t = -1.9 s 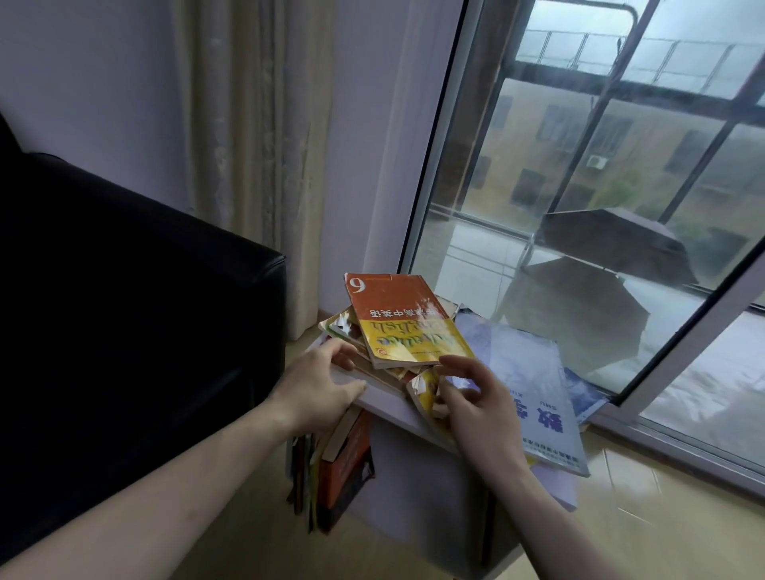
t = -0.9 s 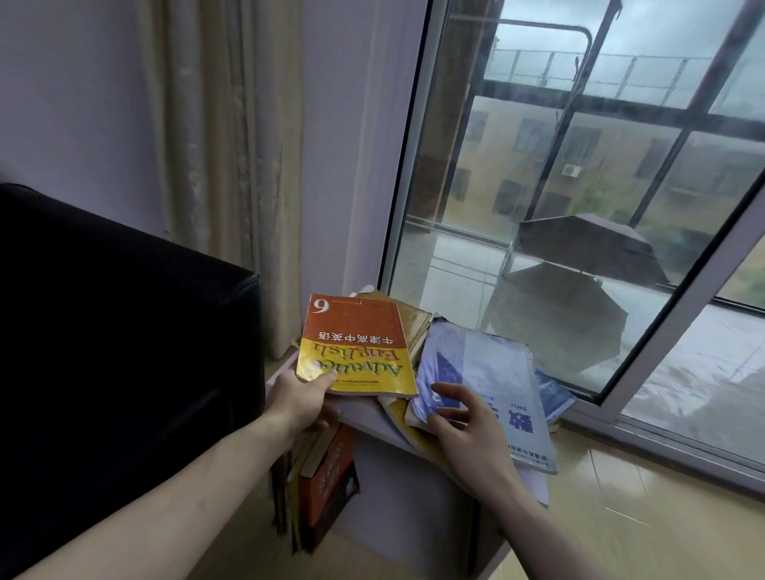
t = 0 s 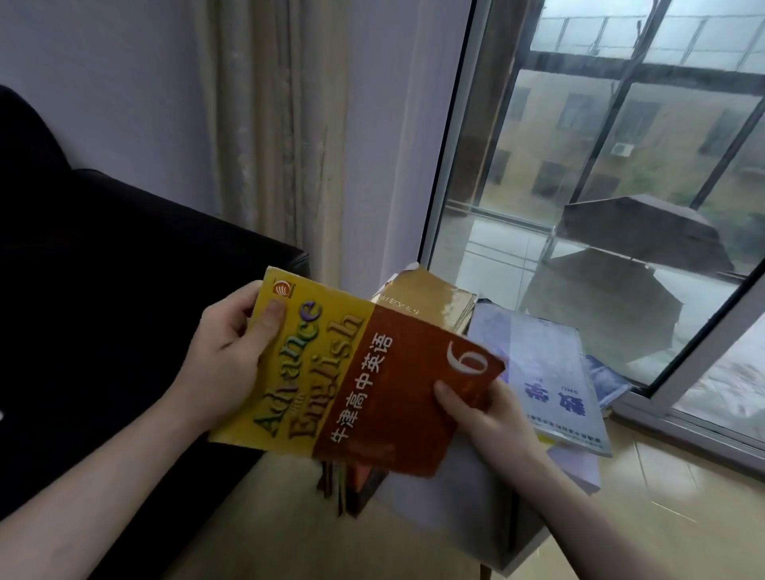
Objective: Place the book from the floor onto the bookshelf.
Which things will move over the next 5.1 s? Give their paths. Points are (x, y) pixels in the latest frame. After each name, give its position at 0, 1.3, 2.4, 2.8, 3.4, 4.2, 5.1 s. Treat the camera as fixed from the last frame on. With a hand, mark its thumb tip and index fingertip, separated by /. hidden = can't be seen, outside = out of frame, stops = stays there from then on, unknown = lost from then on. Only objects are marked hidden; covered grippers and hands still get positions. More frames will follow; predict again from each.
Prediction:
red and yellow English textbook: (353, 380) (366, 472) (405, 471) (391, 467) (388, 451) (385, 458) (385, 456)
left hand: (279, 293)/(302, 302) (309, 375)/(320, 398) (372, 449)/(380, 448) (365, 433)/(369, 426) (358, 443)/(357, 438) (354, 440)/(354, 443) (363, 438)/(361, 434)
right hand: (437, 385)/(439, 363) (426, 541)/(433, 517) (446, 524)/(441, 530) (455, 527)/(452, 532) (441, 521)/(439, 523) (433, 522)/(434, 519) (408, 493)/(403, 479)

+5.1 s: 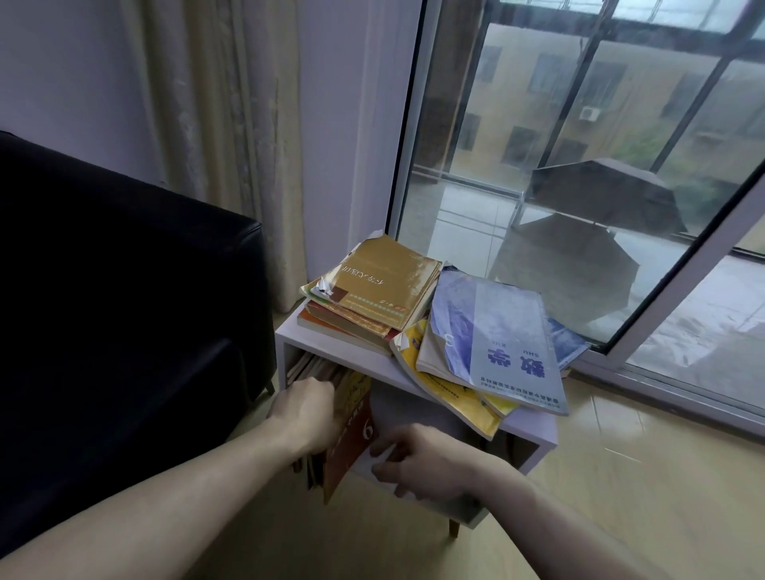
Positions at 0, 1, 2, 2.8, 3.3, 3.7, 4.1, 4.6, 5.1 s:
pale blue and purple math textbook: (495, 338) (495, 338) (492, 332) (389, 327) (357, 318) (357, 327) (333, 305) (332, 291) (300, 243)
dark blue and yellow English textbook 10: (567, 346) (567, 346) (567, 346) (519, 345) (559, 339) (583, 291) (426, 331) (371, 336) (320, 327)
left hand: (328, 413)/(326, 409) (370, 365)/(360, 355) (429, 334)/(439, 353) (316, 297)/(328, 298) (271, 307)/(282, 321) (267, 304)/(274, 313) (268, 305)/(279, 306) (301, 324)/(288, 322) (248, 306)/(247, 282)
right hand: (372, 465)/(369, 451) (509, 333)/(509, 323) (511, 367)/(501, 354) (536, 367)/(535, 398) (590, 351)/(585, 345) (547, 300)/(553, 296) (398, 358)/(389, 347) (350, 363)/(338, 394) (411, 382)/(393, 416)

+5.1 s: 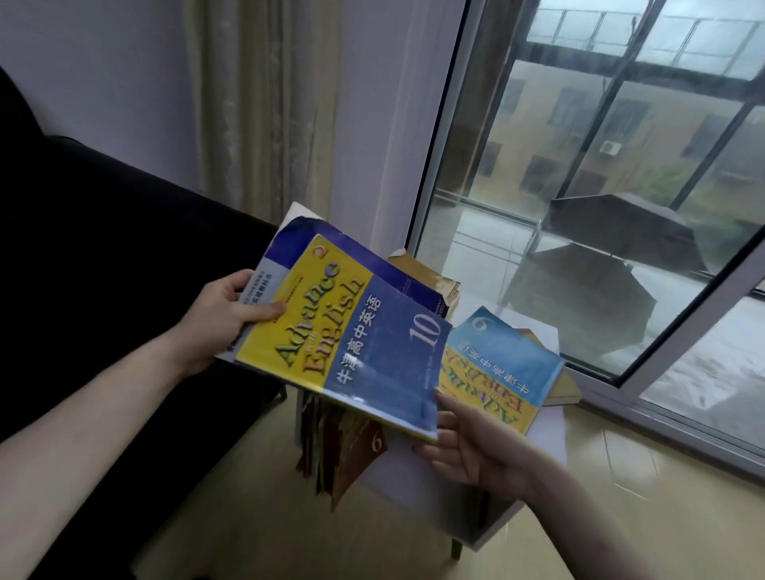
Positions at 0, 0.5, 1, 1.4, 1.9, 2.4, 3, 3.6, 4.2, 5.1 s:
pale blue and purple math textbook: (335, 257) (328, 362) (386, 428) (395, 419) (389, 410) (393, 410) (391, 414) (384, 410) (381, 405) (386, 412)
dark blue and yellow English textbook 10: (347, 335) (312, 451) (388, 504) (407, 485) (392, 459) (384, 440) (373, 444) (363, 444) (369, 427) (371, 428)
left hand: (284, 311)/(284, 289) (256, 394)/(273, 369) (338, 473)/(348, 431) (374, 443)/(374, 410) (372, 425)/(376, 408) (371, 416)/(373, 402) (348, 411)/(357, 384) (346, 418)/(343, 411) stops
right hand: (429, 393)/(409, 425) (366, 516)/(371, 537) (435, 550)/(432, 568) (435, 514)/(444, 527) (425, 512)/(432, 493) (405, 494)/(406, 474) (385, 490)/(388, 468) (360, 470)/(368, 426) (323, 467)/(342, 416) (349, 465)/(353, 434)

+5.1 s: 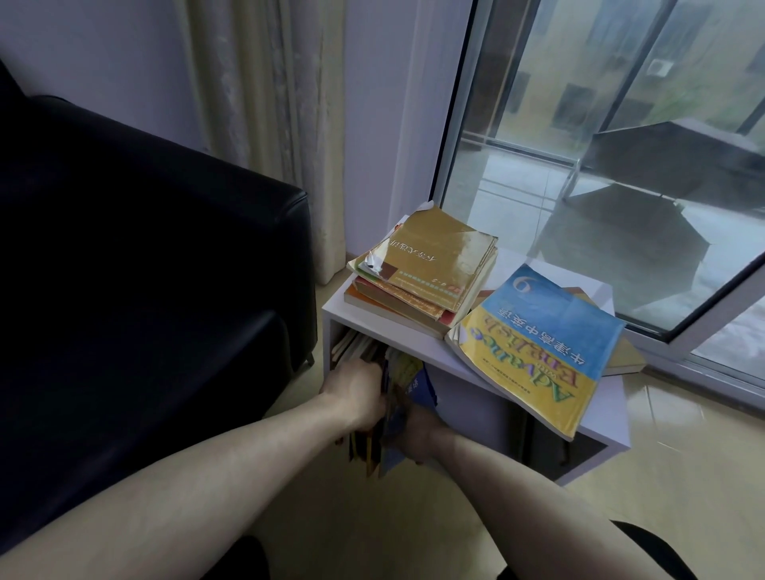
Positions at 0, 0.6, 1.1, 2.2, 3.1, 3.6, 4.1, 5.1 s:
pale blue and purple math textbook: (420, 383) hidden hidden hidden (392, 412) stops
dark blue and yellow English textbook 10: (404, 401) (408, 423) (398, 420) (405, 438) (409, 421) (407, 428) (402, 418) (406, 435)
left hand: (381, 392)/(374, 387) (377, 395)/(376, 391) (376, 386)/(375, 372) (373, 387)/(377, 379) (395, 365)/(396, 362) (385, 380)/(379, 376) (384, 383)/(374, 378) (377, 391)/(378, 394)
right hand: (382, 437)/(385, 404) (384, 385)/(394, 380) (389, 390)/(395, 400) (396, 392)/(389, 405) (419, 386)/(414, 383) (410, 378)/(403, 377) (401, 385)/(393, 386) (412, 365)/(404, 369)

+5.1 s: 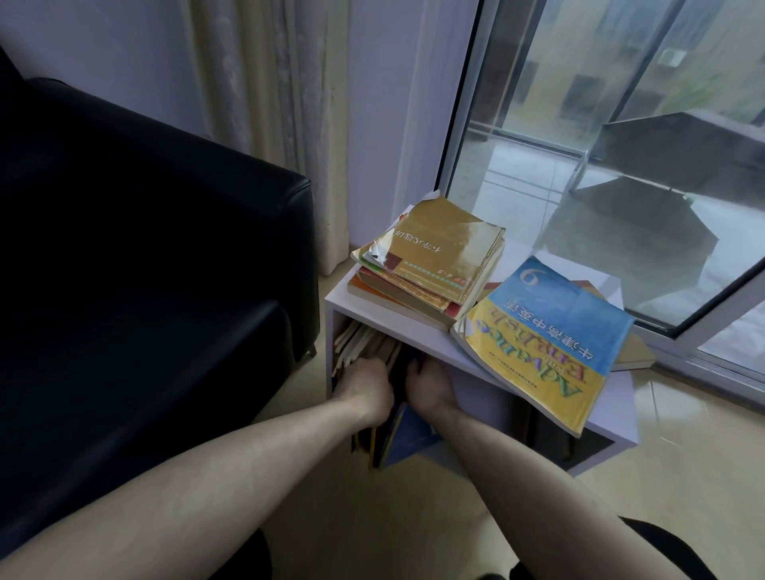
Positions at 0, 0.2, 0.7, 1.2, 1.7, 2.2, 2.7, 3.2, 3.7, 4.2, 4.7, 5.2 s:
pale blue and purple math textbook: (394, 401) (402, 400) (395, 384) (390, 385) (388, 383) (388, 381) (389, 379) (386, 392) stops
dark blue and yellow English textbook 10: (409, 428) (415, 428) (415, 376) (409, 382) (406, 383) (406, 383) (406, 385) (404, 395) (419, 411) stops
light blue and yellow English textbook 6: (544, 340) (544, 340) (544, 340) (544, 340) (544, 340) (544, 340) (544, 340) (544, 340) (544, 340) (549, 328) (519, 334) (480, 334)
left hand: (380, 383)/(381, 386) (379, 376)/(373, 370) (382, 380)/(379, 381) (371, 382)/(372, 381) (371, 392)/(372, 384) (376, 386)/(374, 378) (377, 386)/(373, 376) (381, 359)/(381, 356) (394, 335)/(396, 332) (431, 349)/(432, 346) (497, 316)/(496, 325) (427, 309)/(439, 301)
right hand: (415, 357)/(407, 361) (424, 364)/(415, 372) (406, 389)/(399, 398) (396, 409)/(387, 394) (381, 418)/(392, 384) (382, 436)/(394, 389) (383, 443)/(400, 388) (403, 450)/(399, 424) (547, 349)/(559, 323) (594, 358)/(631, 353) (564, 367)/(557, 345) (551, 356)/(542, 348)

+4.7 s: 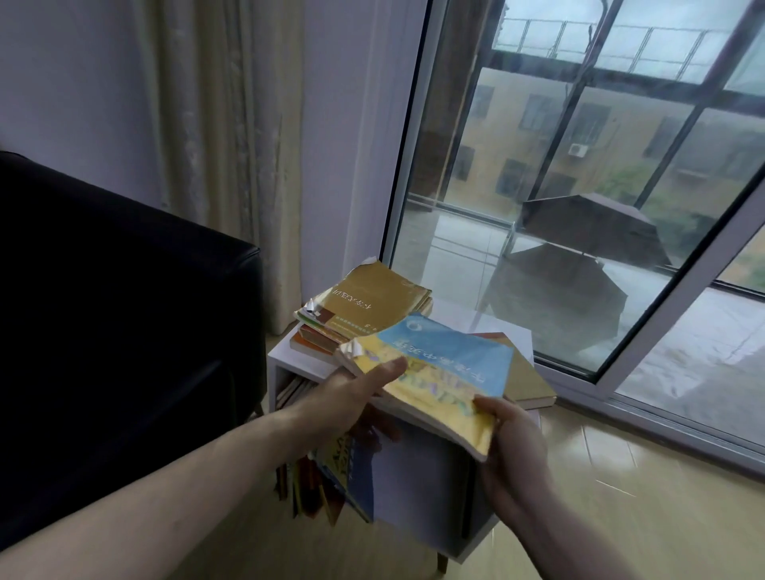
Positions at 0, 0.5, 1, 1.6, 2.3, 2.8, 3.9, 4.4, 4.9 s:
light blue and yellow English textbook 6: (430, 378) (401, 379) (490, 369) (485, 384) (484, 400) (515, 420) (507, 434) (512, 428) (533, 443)
glossy tan book: (367, 300) (367, 300) (367, 300) (370, 296) (391, 310) (487, 365) (512, 402) (518, 395) (532, 410)
brown book with green corner: hidden hidden hidden hidden (325, 307) (325, 307) (377, 307) (363, 299) (367, 313)
left hand: (404, 361)/(405, 369) (352, 359)/(362, 351) (369, 341)/(363, 328) (388, 324)/(369, 334) (385, 335)/(379, 340) (468, 401)/(467, 397) (358, 326)/(365, 318) (375, 323)/(368, 326) (442, 396)/(442, 361)
right hand: (465, 404)/(462, 386) (455, 395)/(452, 390) (503, 386)/(500, 382) (504, 406)/(501, 403) (511, 416)/(506, 413) (541, 418)/(527, 416) (524, 421)/(531, 421) (543, 409)/(538, 406) (563, 420)/(571, 407)

